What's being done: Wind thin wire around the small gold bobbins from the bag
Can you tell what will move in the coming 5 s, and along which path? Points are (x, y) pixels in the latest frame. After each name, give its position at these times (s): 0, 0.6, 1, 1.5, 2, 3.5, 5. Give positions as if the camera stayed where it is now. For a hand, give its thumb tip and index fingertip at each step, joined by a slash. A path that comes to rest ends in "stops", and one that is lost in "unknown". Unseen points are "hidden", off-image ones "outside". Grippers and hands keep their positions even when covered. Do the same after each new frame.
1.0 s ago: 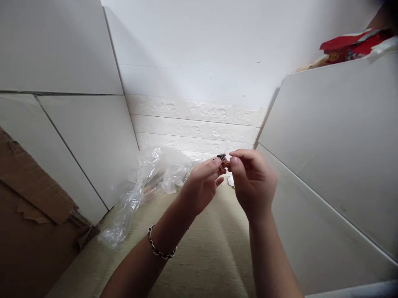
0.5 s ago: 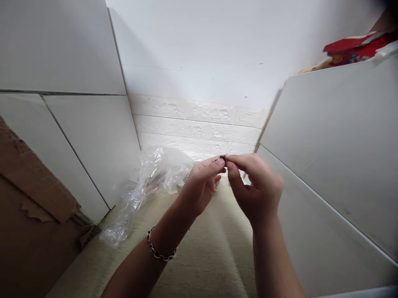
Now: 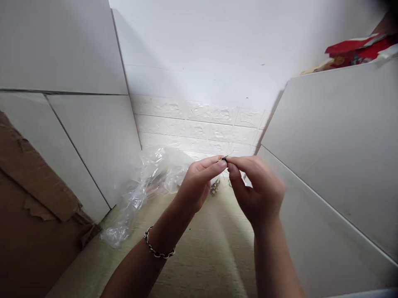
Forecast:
small gold and black bobbin: (224, 160) (222, 157) (222, 158) (223, 161) (226, 161) (229, 167) (223, 160)
left hand: (227, 163)/(233, 171) (222, 160)/(226, 165) (220, 160)/(223, 167) (225, 163)/(225, 159) (228, 164)/(228, 160) (231, 168)/(231, 166) (219, 160)/(231, 164)
right hand: (232, 168)/(224, 163) (230, 166)/(222, 162) (229, 166)/(223, 164) (236, 158)/(231, 167) (239, 157)/(234, 167) (236, 155)/(242, 171) (235, 158)/(229, 156)

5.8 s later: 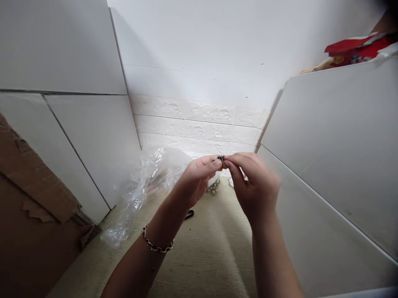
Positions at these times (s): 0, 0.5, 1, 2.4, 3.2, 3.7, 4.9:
small gold and black bobbin: (221, 159) (222, 161) (222, 162) (222, 162) (224, 165) stops
thin wire: (225, 160) hidden hidden (229, 161) (232, 164) (233, 163) (233, 161)
left hand: (221, 162)/(230, 166) (221, 164)/(222, 161) (217, 164)/(220, 162) (224, 165)/(223, 163) (230, 169)/(228, 167) (230, 169)/(230, 165) (223, 164)/(229, 171)
right hand: (230, 164)/(222, 164) (237, 159)/(230, 153) (228, 162)/(227, 160) (234, 161)/(231, 164) (237, 161)/(234, 165) stops

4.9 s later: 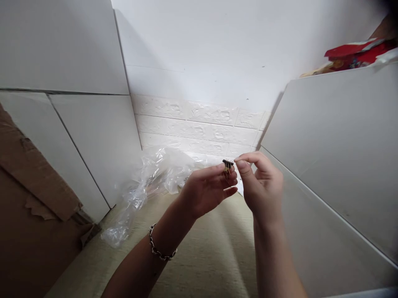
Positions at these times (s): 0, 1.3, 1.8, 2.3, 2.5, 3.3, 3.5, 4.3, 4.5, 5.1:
small gold and black bobbin: (228, 166) (219, 164) (225, 166) (227, 170) (227, 170) (236, 172) (235, 169) (232, 165) stops
thin wire: (234, 161) (224, 162) (231, 164) (236, 168) (236, 168) (243, 169) (243, 167) (238, 163) (237, 164) (234, 164)
left hand: (224, 165)/(230, 172) (217, 167)/(217, 166) (224, 170)/(223, 169) (227, 174)/(227, 171) (230, 174)/(228, 172) (234, 173)/(241, 177) (228, 170)/(241, 180) (227, 167)/(233, 173) stops
right hand: (239, 161)/(235, 168) (228, 163)/(225, 168) (237, 164)/(233, 171) (242, 166)/(238, 172) (243, 166)/(239, 173) (251, 169)/(245, 177) (249, 167)/(243, 176) (242, 167)/(238, 167) (241, 168)/(236, 168) (241, 168)/(231, 170)

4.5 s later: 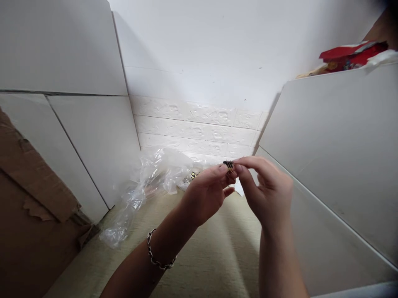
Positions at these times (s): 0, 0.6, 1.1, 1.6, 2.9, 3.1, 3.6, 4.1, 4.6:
small gold and black bobbin: (228, 166) (227, 164) (219, 158) (223, 161) (222, 162) (224, 164) (227, 168) (223, 166) (222, 164)
thin wire: (234, 164) (231, 164) (224, 161) (229, 160) (229, 163) (231, 163) (232, 166) (230, 164) (228, 164)
left hand: (225, 167)/(232, 172) (224, 166)/(230, 171) (217, 159)/(224, 161) (221, 162)/(227, 166) (226, 166)/(229, 161) (227, 167)/(230, 163) (227, 168)/(232, 173) (221, 165)/(230, 172) (221, 164)/(227, 170)
right hand: (239, 168)/(233, 168) (238, 168)/(229, 170) (228, 162)/(225, 155) (234, 162)/(229, 166) (234, 165)/(229, 165) (236, 164)/(233, 168) (237, 167)/(236, 173) (232, 165)/(232, 172) (233, 166)/(230, 169)

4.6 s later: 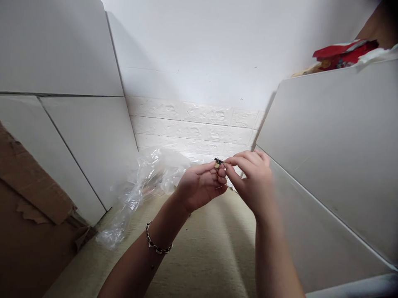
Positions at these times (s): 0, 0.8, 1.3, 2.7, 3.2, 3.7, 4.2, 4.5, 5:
small gold and black bobbin: (218, 164) (219, 162) (219, 163) (218, 164) (218, 182) (209, 180) (212, 162) (216, 162) (216, 162)
thin wire: (224, 164) (223, 162) (221, 164) (225, 163) (221, 179) (218, 169) (216, 161) (220, 161) (220, 161)
left hand: (217, 164)/(223, 169) (218, 162)/(226, 167) (220, 164)/(224, 168) (215, 164)/(224, 170) (216, 182)/(216, 190) (211, 181)/(207, 187) (210, 166)/(209, 166) (213, 167)/(212, 164) (214, 168)/(213, 163)
right hand: (229, 166)/(226, 169) (228, 163)/(223, 164) (226, 166)/(222, 164) (228, 164)/(226, 169) (223, 177)/(220, 184) (217, 176)/(218, 184) (219, 162)/(217, 165) (222, 163)/(221, 167) (226, 165)/(222, 168)

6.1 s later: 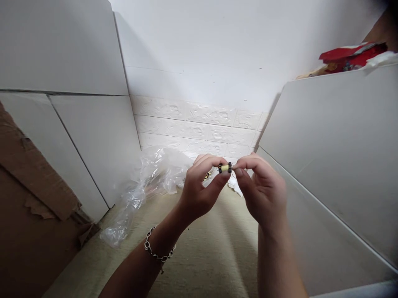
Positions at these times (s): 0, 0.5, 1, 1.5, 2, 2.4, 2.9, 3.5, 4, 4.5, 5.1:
small gold and black bobbin: (225, 167) (227, 166) (228, 169) (227, 168) (222, 164) (221, 163) (224, 162) (224, 162) (222, 161) (224, 163) (202, 192)
thin wire: (233, 167) (233, 165) (234, 166) (234, 165) (228, 167) (226, 162) (229, 165) (227, 165) (228, 159) (229, 162) hidden
left hand: (229, 172)/(229, 171) (223, 167)/(226, 176) (225, 168)/(231, 175) (224, 167)/(231, 175) (220, 164)/(228, 170) (219, 163)/(227, 167) (223, 164)/(230, 169) (226, 164)/(230, 169) (220, 162)/(226, 166) (222, 163)/(229, 168) (201, 196)/(201, 197)
right hand: (237, 169)/(234, 174) (237, 167)/(235, 173) (239, 168)/(238, 173) (238, 166)/(236, 171) (232, 165)/(230, 169) (230, 165)/(226, 166) (234, 165)/(231, 166) (235, 167)/(228, 166) (234, 162)/(229, 160) (233, 164)/(229, 164) (210, 190)/(208, 195)

